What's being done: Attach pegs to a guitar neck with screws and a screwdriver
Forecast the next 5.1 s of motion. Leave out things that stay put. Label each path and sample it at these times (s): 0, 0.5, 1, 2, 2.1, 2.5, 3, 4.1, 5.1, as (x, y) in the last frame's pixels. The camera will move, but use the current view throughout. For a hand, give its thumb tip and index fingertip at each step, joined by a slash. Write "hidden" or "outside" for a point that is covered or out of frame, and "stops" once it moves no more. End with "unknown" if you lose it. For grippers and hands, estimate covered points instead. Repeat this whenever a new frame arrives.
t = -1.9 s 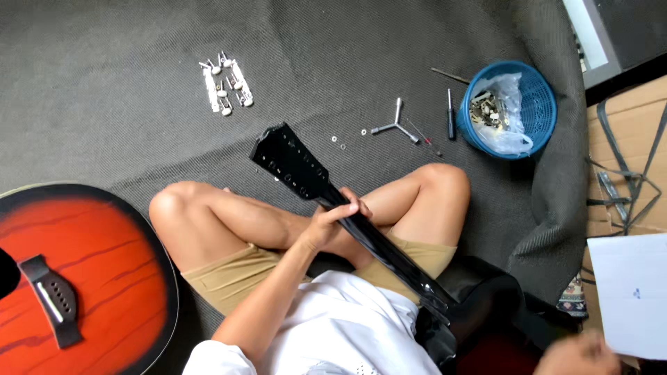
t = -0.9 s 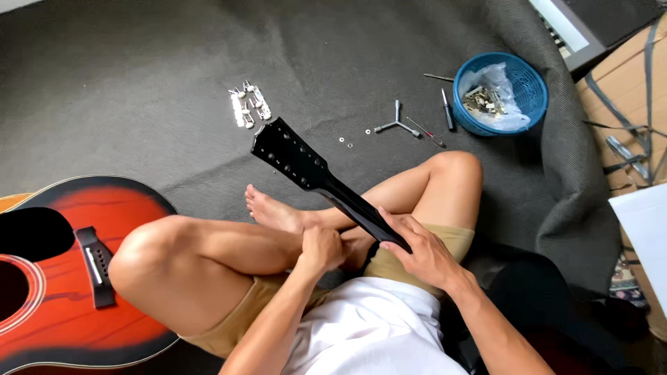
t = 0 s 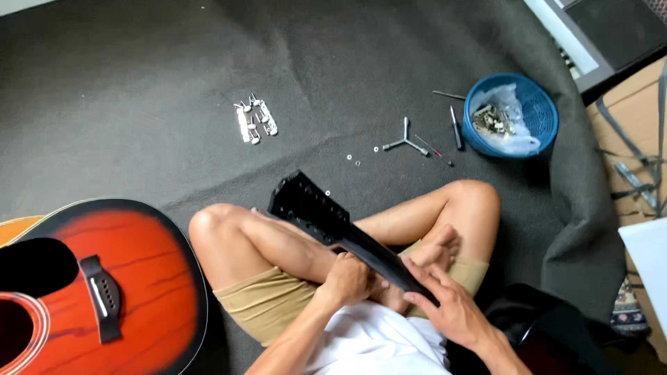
black guitar: (422, 295) (409, 272) (384, 253) (390, 259) (386, 261) (388, 244) (395, 249) stops
left hand: (394, 283)/(383, 261) (278, 205)/(282, 188) (280, 203)/(276, 211) (265, 234)/(269, 226) (267, 234)/(269, 224) (274, 213)/(277, 205) (293, 204)/(286, 205) (282, 212)/(286, 206) (237, 146)/(240, 147)
right hand: (408, 297)/(404, 258) (393, 263)/(392, 241) (358, 236)/(366, 240) (357, 252)/(364, 252) (352, 254)/(359, 255) (356, 234)/(362, 225) (386, 235)/(388, 230) (363, 237)/(366, 231) (436, 155)/(437, 151)

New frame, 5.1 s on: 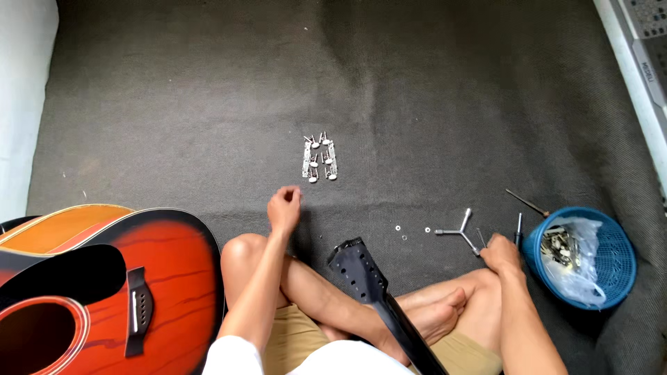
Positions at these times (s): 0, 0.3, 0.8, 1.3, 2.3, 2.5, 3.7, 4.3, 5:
small red-handled screwdriver: (484, 241) (486, 238) (486, 235) (489, 235) hidden hidden hidden hidden (380, 322)
metal tuner mounting plate: (306, 159) (306, 159) (307, 154) (298, 155) (364, 299) (372, 295) (371, 289) (375, 292) (343, 317)
left hand: (297, 190)/(298, 191) (297, 164)/(297, 164) (305, 169)/(301, 168) (295, 167)/(293, 171) (362, 327)/(359, 317) (329, 290)/(329, 287) (324, 232)/(315, 235) (306, 226)/(305, 224) (337, 278)/(336, 269)
right hand: (485, 250)/(488, 245) (488, 247)/(488, 247) (488, 246)/(488, 248) (487, 244)/(488, 245) (365, 311)/(367, 318) (372, 304)/(373, 302) (375, 293)/(374, 290) (379, 294)/(379, 291) (373, 315)/(361, 290)

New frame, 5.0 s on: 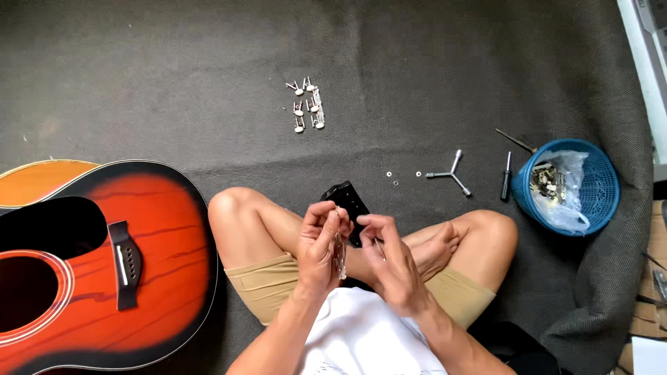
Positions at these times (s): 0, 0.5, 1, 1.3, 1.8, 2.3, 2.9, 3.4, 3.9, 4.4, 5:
small red-handled screwdriver: (379, 250) (365, 249) (365, 250) (368, 248) (375, 261) (381, 271) (385, 246) hidden hidden hidden hidden
metal tuner mounting plate: (341, 253) (337, 257) (337, 265) (333, 272) (335, 286) (336, 301) (337, 280) (347, 230) (353, 225) (355, 226) (358, 225)
left hand: (333, 216)/(332, 207) (344, 236)/(343, 228) (346, 237)/(350, 238) (351, 234)/(355, 233) (354, 239)/(358, 236) (354, 257)/(361, 246) (337, 269)/(341, 275) (335, 223)/(329, 227) (334, 218)/(328, 224) stops
right hand: (372, 245)/(359, 225) (374, 257)/(369, 232) (372, 257)/(368, 244) (376, 253)/(367, 230) (375, 256)/(361, 239) (368, 263)/(366, 256) (387, 250)/(383, 242) (344, 229)/(343, 224) (337, 221)/(336, 215) (333, 218)/(332, 212) (335, 216)/(336, 212)

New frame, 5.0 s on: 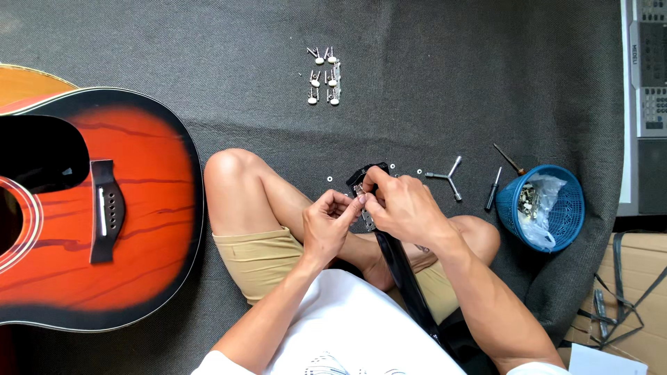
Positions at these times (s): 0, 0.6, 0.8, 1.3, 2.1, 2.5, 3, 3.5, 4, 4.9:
black guitar: (415, 300) (415, 300) (415, 300) (415, 300) (415, 297) (423, 311) (418, 305) (413, 301) (409, 296) (409, 296)
small red-handled screwdriver: hidden hidden hidden hidden hidden (386, 213) (386, 218) (390, 213) (486, 222) (479, 224)
left hand: (364, 198)/(356, 207) (363, 197)/(355, 205) (362, 199)/(357, 205) (359, 195)/(357, 189) (357, 194)/(358, 189) (366, 194)/(368, 190) (365, 203)/(351, 184) (362, 203)/(355, 189) (292, 98)/(293, 100) (298, 78)/(293, 82)
right hand: (369, 197)/(369, 193) (369, 197)/(370, 194) (368, 196)/(370, 194) (368, 191)/(369, 188) (362, 202)/(365, 176) (398, 227)/(388, 224) (390, 224)/(390, 218) (398, 218)/(426, 230) (477, 228)/(489, 228) (475, 230)/(482, 221)

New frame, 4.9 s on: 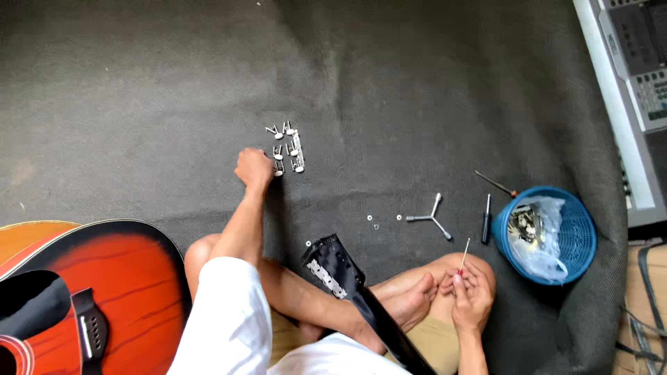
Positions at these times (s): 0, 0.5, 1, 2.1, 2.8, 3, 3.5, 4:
black guitar: (396, 342) (396, 342) (396, 342) (396, 342) outside stops
small red-handled screwdriver: (462, 267) (425, 285) outside (351, 372) (360, 347) (360, 345) (357, 343) (351, 337)
left hand: (260, 154)/(257, 157) (241, 267)/(248, 268) (327, 339)/(331, 342) (331, 333)/(336, 335) (332, 291)/(311, 267) (327, 285)/(318, 270) stops
right hand: (457, 276)/(466, 263) (434, 298)/(425, 288) outside outside (367, 363)/(359, 350) (366, 362)/(358, 348) (364, 360)/(356, 347) (357, 352)/(349, 339)

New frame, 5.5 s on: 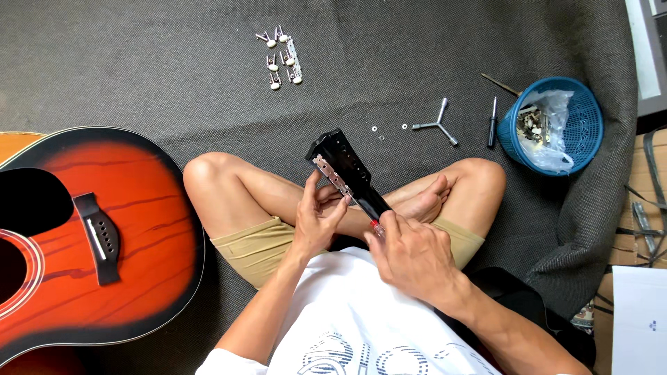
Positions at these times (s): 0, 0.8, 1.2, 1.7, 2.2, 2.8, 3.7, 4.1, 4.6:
black guitar: (438, 276) (437, 274) (415, 256) stops
small red-handled screwdriver: (373, 221) (372, 216) (428, 193) (453, 177) (450, 176) (454, 173) (407, 241) (395, 249) (382, 237)
left hand: (346, 201)/(320, 169) (346, 201)/(321, 170) (304, 179)/(305, 161) (262, 86)/(263, 85) (271, 80)/(271, 82) (247, 102)/(242, 97) (341, 229)/(336, 207) (339, 243)/(337, 217) (338, 214)/(341, 206)
right hand: (368, 236)/(384, 229) (369, 228)/(389, 233) (448, 206)/(449, 202) (459, 191)/(464, 190) (457, 188)/(462, 186) (468, 179)/(460, 171) (423, 245)/(418, 240) (407, 253)/(403, 250) (393, 252)/(389, 239)

